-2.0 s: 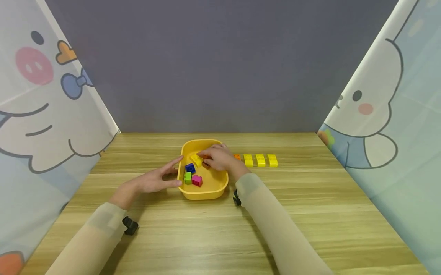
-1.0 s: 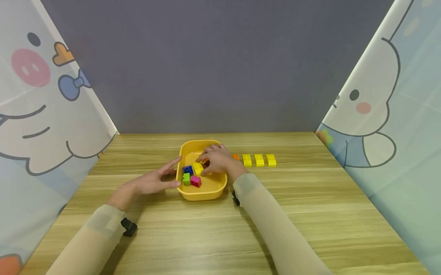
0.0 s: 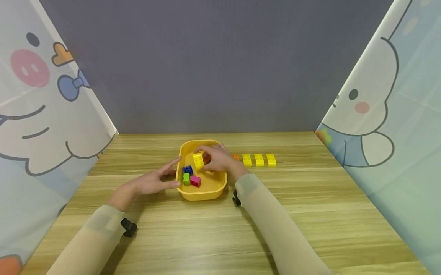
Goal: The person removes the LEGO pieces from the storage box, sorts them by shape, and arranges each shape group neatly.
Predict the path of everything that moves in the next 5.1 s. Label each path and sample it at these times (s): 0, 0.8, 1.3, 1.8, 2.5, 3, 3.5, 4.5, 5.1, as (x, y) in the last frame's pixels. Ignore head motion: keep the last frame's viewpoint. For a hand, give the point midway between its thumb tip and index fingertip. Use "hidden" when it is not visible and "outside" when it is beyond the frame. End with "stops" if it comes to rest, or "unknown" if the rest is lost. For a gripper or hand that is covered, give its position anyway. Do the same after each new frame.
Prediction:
yellow rectangular LEGO brick: (198, 161) (214, 143) (248, 143) (274, 147) (285, 157) (283, 159) stops
right hand: (194, 163) (212, 145) (248, 145) (275, 149) (287, 158) (286, 159) (285, 160) (266, 144) (205, 148)

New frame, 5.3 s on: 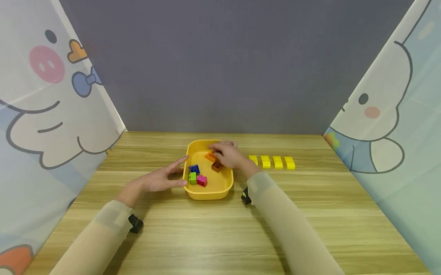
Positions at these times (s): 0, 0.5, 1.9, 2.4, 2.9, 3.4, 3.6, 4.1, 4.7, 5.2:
orange rectangular LEGO brick: (210, 157) (209, 156) (207, 165) (208, 165) (208, 160) (207, 153) (212, 147) (243, 141) (276, 146) (299, 151)
brown square LEGO brick: (217, 167) (217, 167) (217, 175) stops
right hand: (209, 151) (207, 156) (205, 166) (206, 168) (205, 163) (205, 153) (209, 148) (242, 142) (277, 147) (301, 151)

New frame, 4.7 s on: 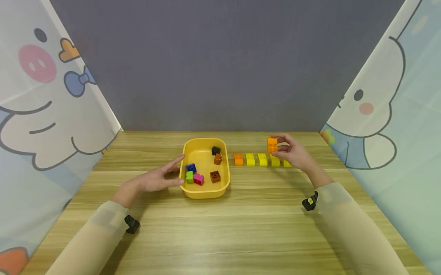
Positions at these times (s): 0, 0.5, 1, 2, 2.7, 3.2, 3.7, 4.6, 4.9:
orange rectangular LEGO brick: (272, 145) (296, 149) (300, 158) stops
pink square LEGO brick: (198, 180) (198, 180) (198, 180) (198, 180) (198, 180) (198, 180) (198, 180) (200, 175) (201, 171)
right hand: (274, 145) (297, 149) (302, 158) (303, 160) (276, 145) (213, 161) (195, 174) stops

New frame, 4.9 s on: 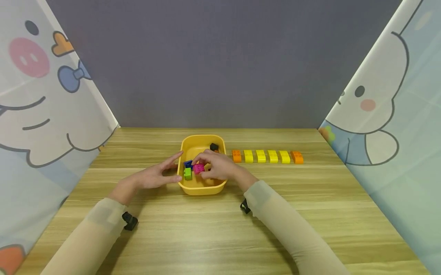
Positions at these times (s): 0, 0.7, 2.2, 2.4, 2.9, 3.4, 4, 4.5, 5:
pink square LEGO brick: (198, 168) (211, 155) (238, 169) stops
right hand: (195, 172) (207, 158) (238, 173) (238, 173) (238, 173) (234, 161) (196, 164) (186, 177) (188, 179)

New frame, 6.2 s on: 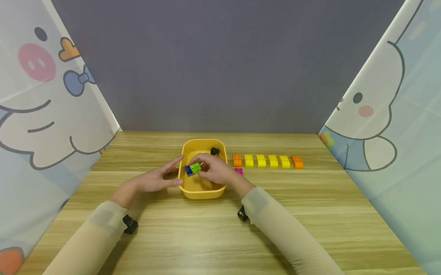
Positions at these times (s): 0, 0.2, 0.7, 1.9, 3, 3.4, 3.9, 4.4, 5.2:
lime green square LEGO brick: (196, 167) (198, 165) (207, 157) (253, 168) (250, 171) stops
right hand: (191, 171) (193, 168) (203, 161) (254, 171) (250, 174) (251, 172) (234, 163) (194, 163) (184, 174)

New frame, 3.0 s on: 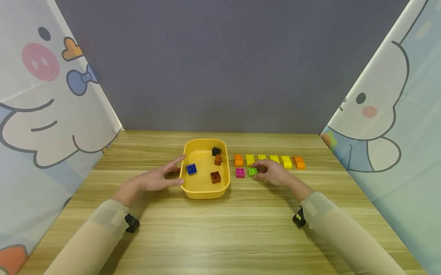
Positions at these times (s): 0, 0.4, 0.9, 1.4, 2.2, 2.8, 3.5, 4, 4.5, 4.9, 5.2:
blue square LEGO brick: (192, 169) (192, 169) (192, 169) (192, 169) (192, 170) (196, 166) (223, 159) (252, 161) (267, 168) (266, 172) (266, 172)
right hand: (252, 174) (253, 172) (236, 164) (196, 163) (186, 174) (191, 170) (223, 162) (254, 163) (268, 171) stops

